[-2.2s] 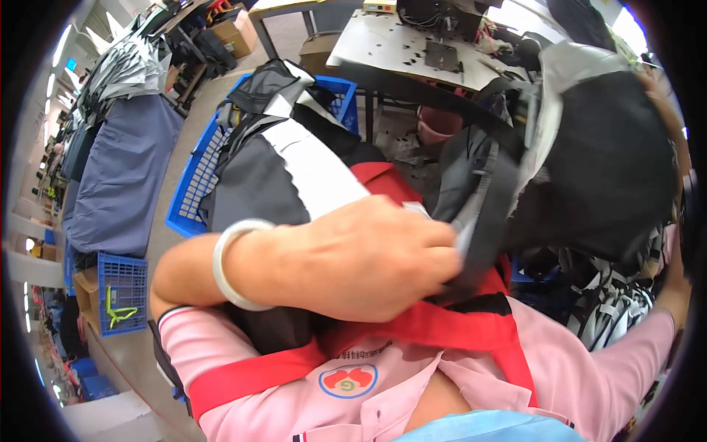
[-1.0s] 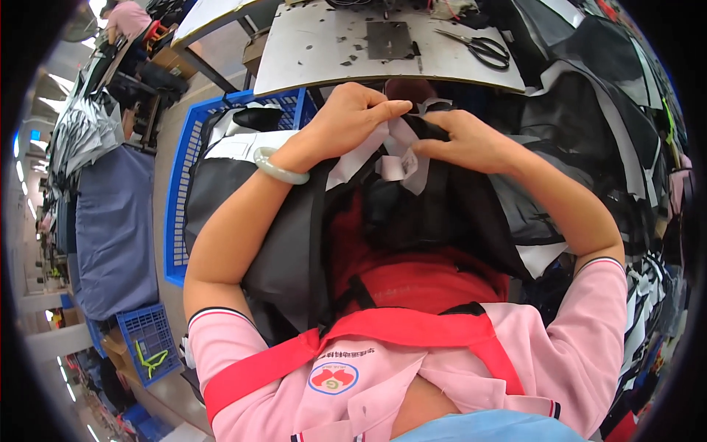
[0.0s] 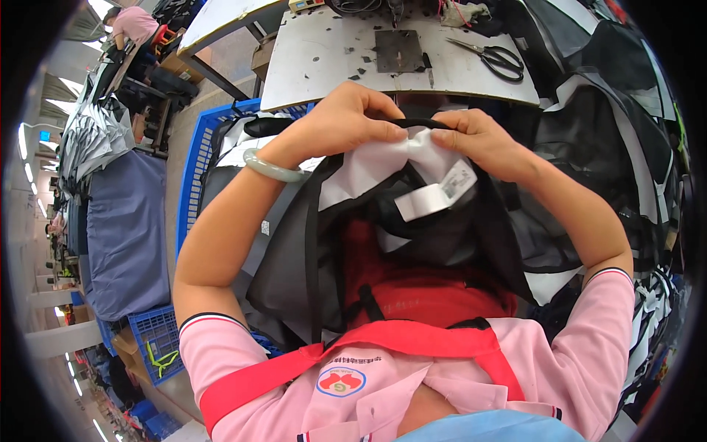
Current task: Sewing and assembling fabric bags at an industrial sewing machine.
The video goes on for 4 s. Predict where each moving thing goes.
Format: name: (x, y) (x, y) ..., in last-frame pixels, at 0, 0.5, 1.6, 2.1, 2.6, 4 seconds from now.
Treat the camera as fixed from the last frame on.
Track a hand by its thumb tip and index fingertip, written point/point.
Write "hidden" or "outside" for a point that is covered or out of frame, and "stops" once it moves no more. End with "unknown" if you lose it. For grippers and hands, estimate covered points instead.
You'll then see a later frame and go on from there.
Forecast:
black and grey fabric bag with white panels: (403, 193) (415, 158) (413, 146) (416, 181) (481, 186) (640, 86)
left hand: (401, 134)/(398, 131) (402, 44)/(400, 44) (390, 28)/(390, 27) (374, 104)/(373, 101) (393, 169)/(374, 111) unknown
right hand: (432, 136)/(424, 145) (434, 52)/(431, 57) (418, 33)/(416, 41) (431, 79)/(436, 86) (436, 268)/(423, 223) unknown

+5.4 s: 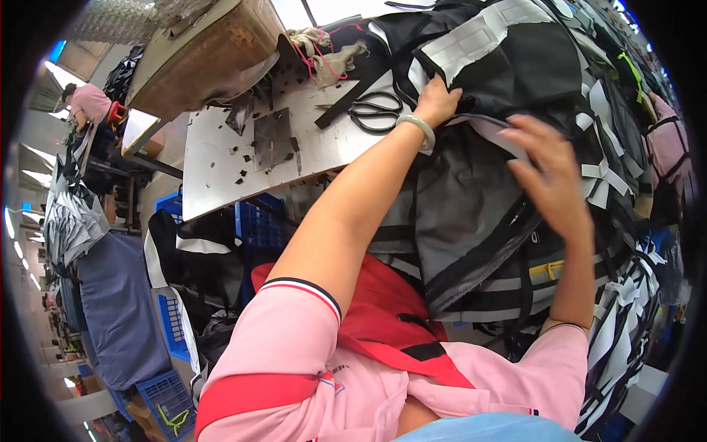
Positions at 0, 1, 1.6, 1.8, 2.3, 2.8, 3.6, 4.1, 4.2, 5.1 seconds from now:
black and grey fabric bag with white panels: (497, 66) (425, 55) (476, 53) (442, 67) (436, 87) stops
black mesh bag with white panels: (204, 287) (204, 287) (204, 287) (204, 287) (204, 287) (204, 287) (216, 335) (220, 333) (220, 333) (210, 346)
left hand: (461, 90)/(441, 78) (364, 285)/(371, 274) (362, 280)/(366, 276) (354, 281)/(358, 277) (364, 268)/(368, 263) (282, 318)/(282, 311) (195, 356)/(193, 352) (199, 350)/(200, 349) (207, 352)/(205, 352) (183, 392)/(185, 385)
right hand: (518, 162)/(515, 127) (389, 48)/(387, 45) (474, 86)/(481, 68) (463, 74)/(466, 55) (563, 42)/(560, 21) (336, 268)/(326, 270) (356, 262)/(353, 260) (358, 261)/(355, 259) (358, 261)/(356, 259) (328, 274)/(324, 272)

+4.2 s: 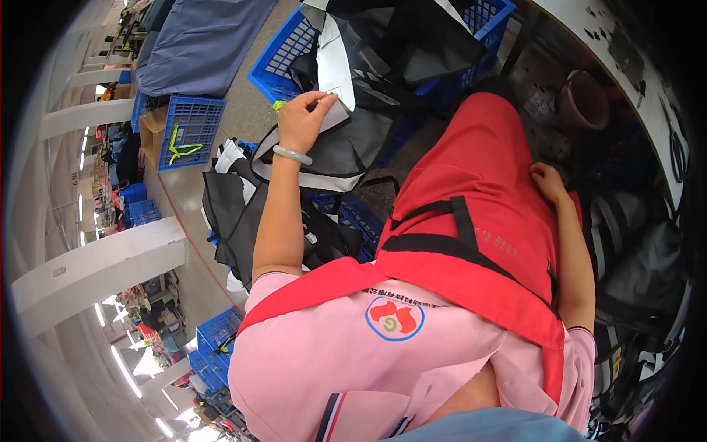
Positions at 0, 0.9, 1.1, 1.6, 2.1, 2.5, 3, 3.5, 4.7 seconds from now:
black mesh bag with white panels: (359, 94) (322, 98) (326, 76) (429, 109) (547, 141) (495, 155) (484, 170) (588, 169) (574, 161)
left hand: (332, 100)/(323, 98) (232, 128)/(241, 120) (194, 71)/(206, 51) (386, 238)/(443, 199) (515, 208)/(530, 191) (333, 145)/(335, 143) (513, 109)/(523, 122) (589, 189)/(592, 177) (625, 114)/(610, 103)
right hand: (534, 175)/(532, 171) (525, 159)/(521, 153) (472, 127)/(460, 125) (627, 61)/(608, 42) unknown

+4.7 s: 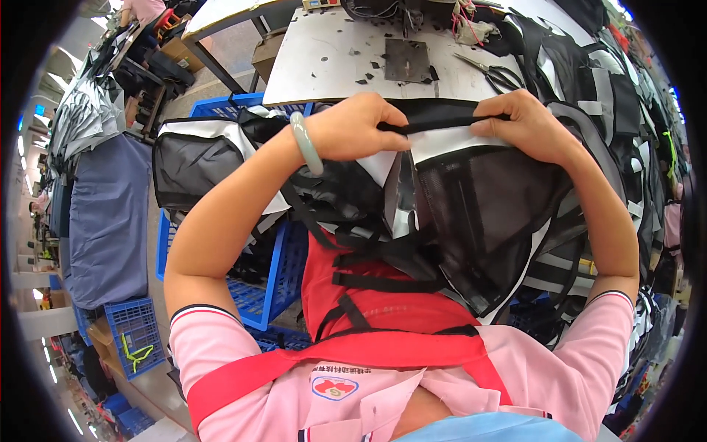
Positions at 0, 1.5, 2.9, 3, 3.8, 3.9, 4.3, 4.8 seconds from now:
black mesh bag with white panels: (420, 193) (429, 159) (358, 192) (363, 198) (342, 202) (351, 198) (400, 214) (347, 259)
left hand: (410, 137)/(399, 136) (405, 47)/(400, 46) (466, 231)/(465, 226) (470, 249)/(470, 241) (289, 208)/(289, 199) (287, 209)/(288, 199) (290, 232)/(290, 226) (452, 362)/(462, 369)
right hand: (479, 131)/(483, 126) (434, 60)/(435, 60) (418, 108)/(426, 112) (406, 119)/(420, 125) (471, 186)/(498, 190) (520, 212)/(533, 209) (595, 233)/(593, 239) unknown

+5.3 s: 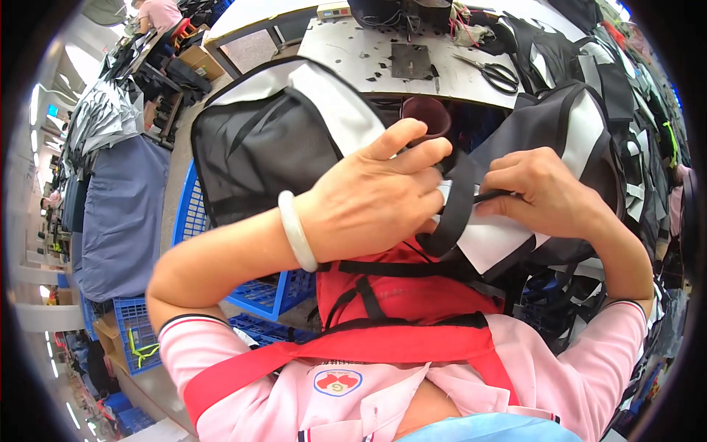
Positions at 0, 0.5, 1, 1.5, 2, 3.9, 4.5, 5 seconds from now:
black mesh bag with white panels: (442, 166) (426, 179) (426, 180) (433, 143) (434, 135) (675, 202) (588, 191) (598, 181)
left hand: (415, 209)/(421, 194) (436, 237)/(477, 213) (405, 145)/(407, 132) (420, 66)/(418, 65) (411, 51)/(406, 50) (563, 76)/(592, 67) (525, 164)/(549, 159) (542, 139)/(573, 141)
right hand: (490, 208)/(489, 191) (480, 157)/(473, 145) (477, 133)/(475, 127) (464, 68)/(465, 72) (448, 54)/(449, 55) unknown

